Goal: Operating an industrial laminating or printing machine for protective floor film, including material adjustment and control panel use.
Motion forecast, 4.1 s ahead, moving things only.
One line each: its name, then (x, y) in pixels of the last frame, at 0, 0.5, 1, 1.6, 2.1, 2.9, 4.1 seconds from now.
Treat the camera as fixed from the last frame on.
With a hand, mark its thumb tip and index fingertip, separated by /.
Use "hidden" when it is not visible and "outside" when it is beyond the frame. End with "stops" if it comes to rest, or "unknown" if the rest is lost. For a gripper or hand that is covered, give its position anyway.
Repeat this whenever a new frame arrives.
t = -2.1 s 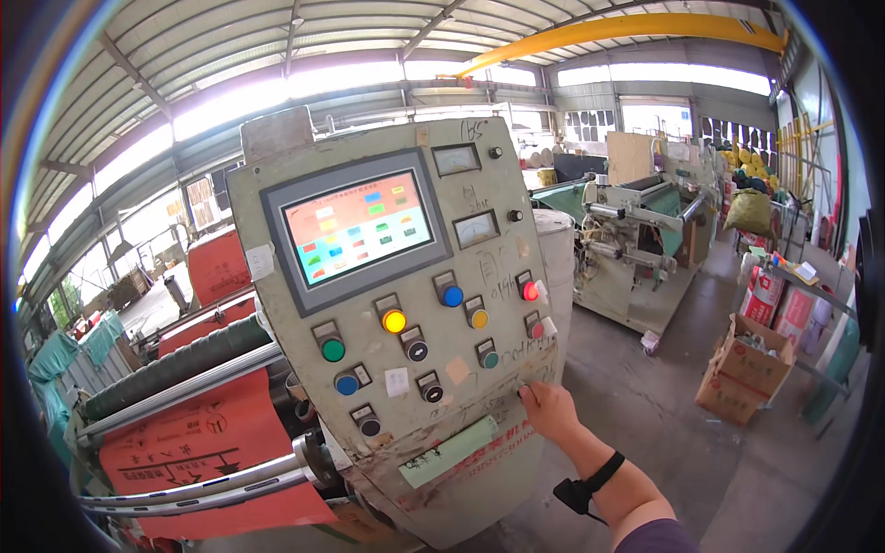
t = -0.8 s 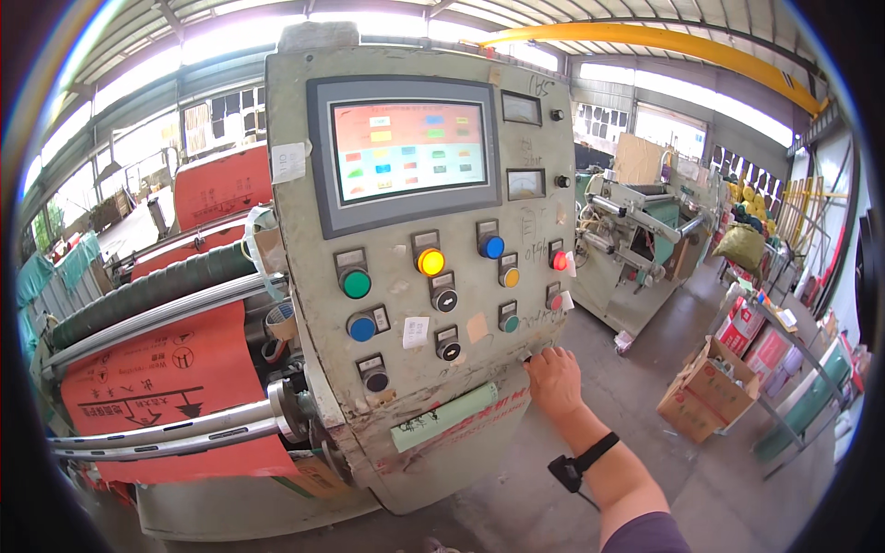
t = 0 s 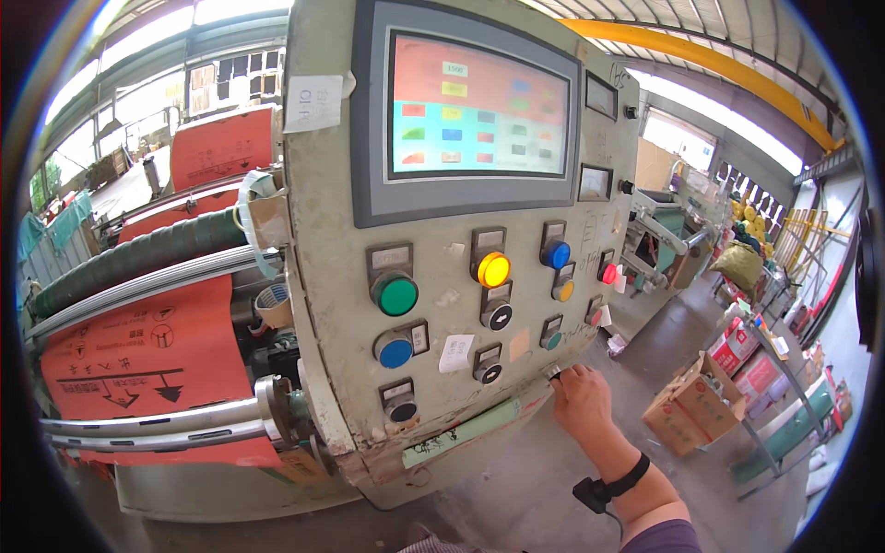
red printed protective film with white backing: (145, 362) (145, 362) (145, 362) (113, 384) (104, 372) (151, 376) (137, 376)
left hand: outside outside outside outside outside (90, 470)/(92, 475) (60, 427)/(60, 429)
right hand: (557, 382)/(564, 384) (561, 372)/(552, 383) (475, 495)/(478, 505) (281, 458)/(287, 452) (251, 460)/(252, 454) (259, 475)/(260, 467) (610, 312)/(613, 297)

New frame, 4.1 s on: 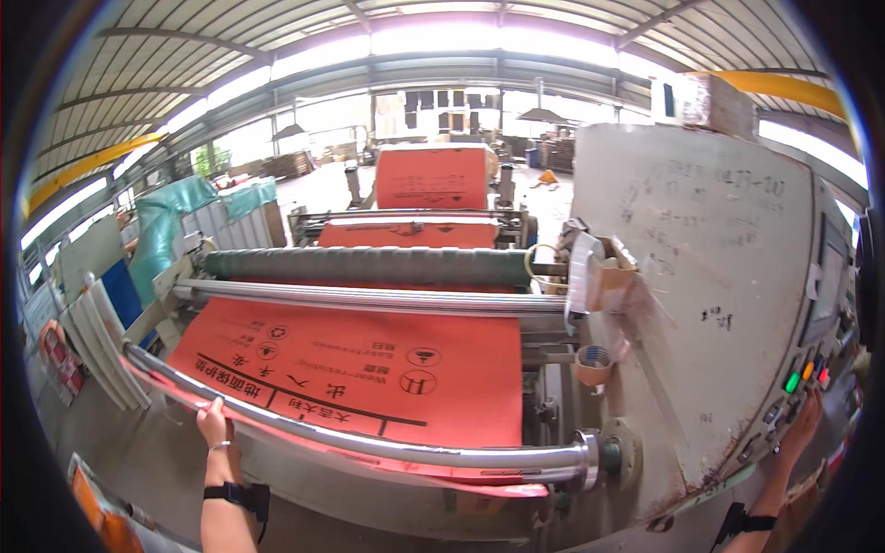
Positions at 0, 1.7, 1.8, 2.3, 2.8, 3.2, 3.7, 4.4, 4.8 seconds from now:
red printed protective film with white backing: (353, 380) (326, 365) (331, 362) (340, 373) (362, 378) (393, 388) stops
left hand: (218, 396)/(216, 398) (341, 460)/(354, 436) (343, 458)/(354, 426) (362, 469)/(353, 429) (362, 480)/(373, 439) (394, 515)/(377, 469) outside (662, 541)/(651, 540) (691, 496)/(675, 504)
right hand: (811, 401)/(811, 390) (348, 465)/(362, 458) (351, 464)/(363, 457) (372, 449)/(404, 457) (473, 440)/(502, 456) outside/(570, 544) outside (770, 470)/(766, 478) (715, 390)/(711, 393)

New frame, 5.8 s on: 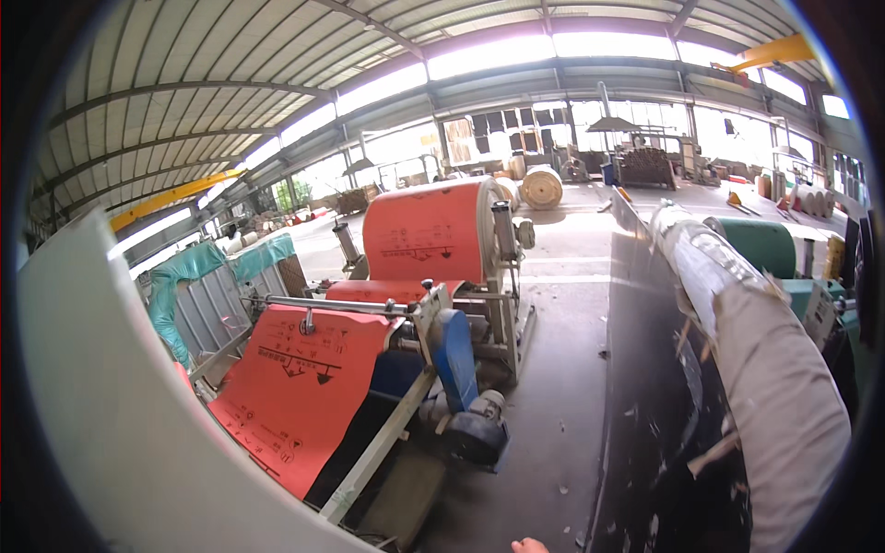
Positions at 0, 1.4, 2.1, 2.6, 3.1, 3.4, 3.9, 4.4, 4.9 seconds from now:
red printed protective film with white backing: (297, 387) (297, 387) (297, 387) (297, 387) (297, 387) (297, 387) (297, 387) (297, 387) (114, 483)
right hand: (501, 545)/(514, 540) outside unknown

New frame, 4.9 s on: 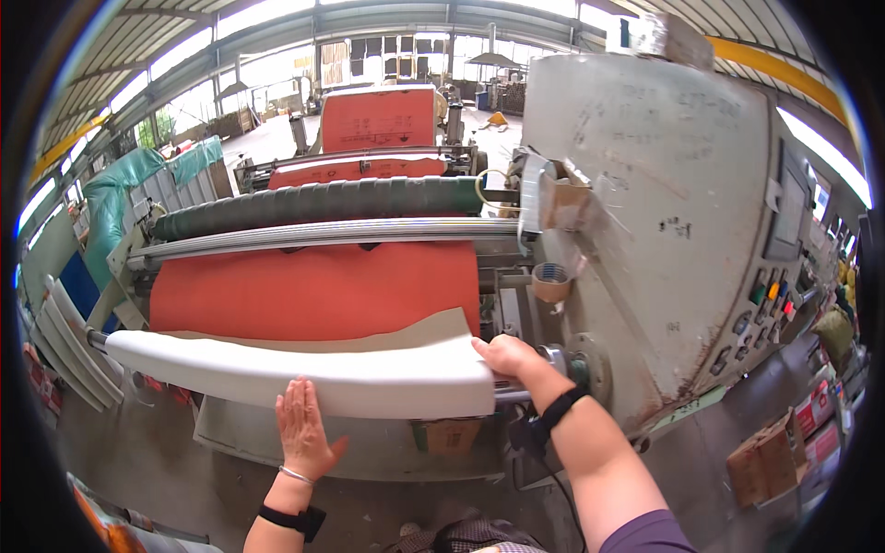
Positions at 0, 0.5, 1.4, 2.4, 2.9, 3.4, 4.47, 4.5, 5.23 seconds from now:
red printed protective film with white backing: (315, 318) (285, 314) (238, 313) (253, 305) (278, 307) (256, 307) (547, 305) stops
left hand: (343, 437)/(307, 385) (333, 431)/(312, 365) (309, 392)/(319, 376) (298, 417)/(307, 397) (292, 412)/(307, 397) (326, 405)/(345, 396) (349, 360)/(342, 348) (349, 359)/(339, 347) (313, 359)/(274, 354)
right hand: (472, 342)/(493, 354) (470, 299)/(477, 299) (355, 417)/(374, 392) (413, 377)/(445, 390) (338, 412)/(354, 397) (346, 413)/(353, 394) (649, 467)/(661, 436) (674, 452)/(691, 424) (788, 281)/(795, 274)

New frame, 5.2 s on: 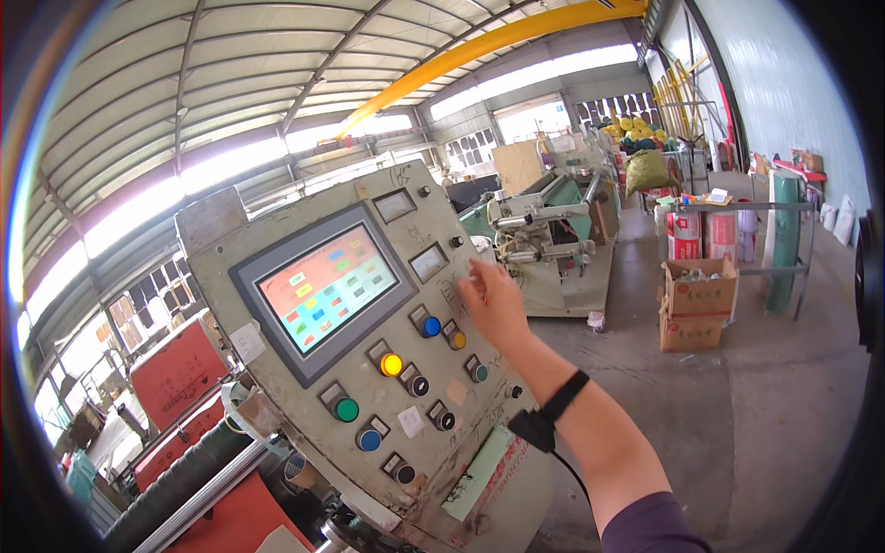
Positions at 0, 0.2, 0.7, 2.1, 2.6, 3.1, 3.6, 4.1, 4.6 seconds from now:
red printed protective film with white backing: (242, 523) (242, 523) (242, 523) outside outside outside outside outside (194, 550)
right hand: (462, 287)/(470, 266) (458, 251)/(470, 236) (457, 244)/(463, 241) (488, 344)/(486, 326) (502, 333)/(499, 317) (496, 338)/(495, 320) (445, 446)/(449, 396) (424, 478)/(418, 425) (433, 468)/(433, 422)

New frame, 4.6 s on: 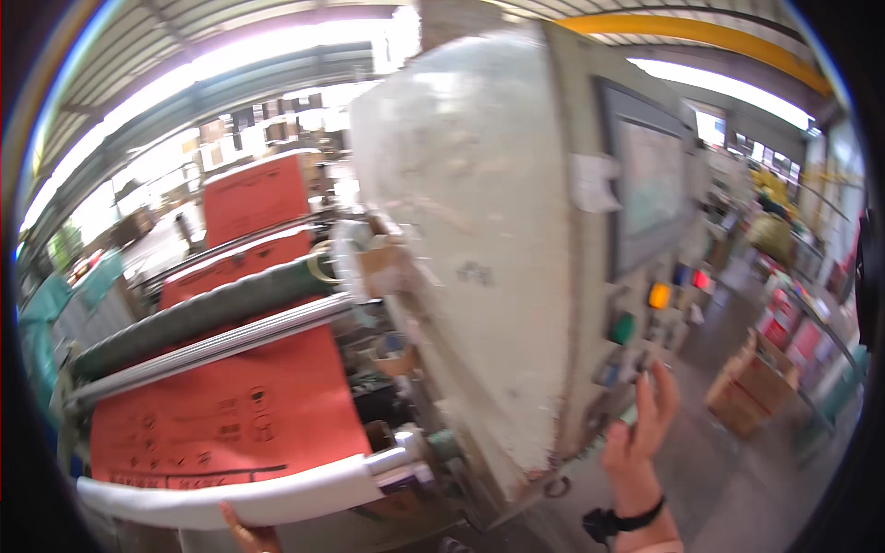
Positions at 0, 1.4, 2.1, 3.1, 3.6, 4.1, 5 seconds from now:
red printed protective film with white backing: (221, 429) (219, 436) (214, 435) (216, 435) (213, 435) (212, 431) (197, 438)
left hand: (216, 505)/(235, 492) (224, 509)/(236, 494) (225, 507)/(237, 493) (281, 519)/(250, 505) (293, 515)/(251, 500) (290, 514)/(259, 495) (285, 530)/(252, 512)
right hand: (617, 424)/(643, 375) (651, 395)/(650, 384) (665, 388)/(671, 363) (662, 364)/(675, 328) (661, 374)/(670, 344) (664, 392)/(662, 366) (669, 354)/(681, 324)

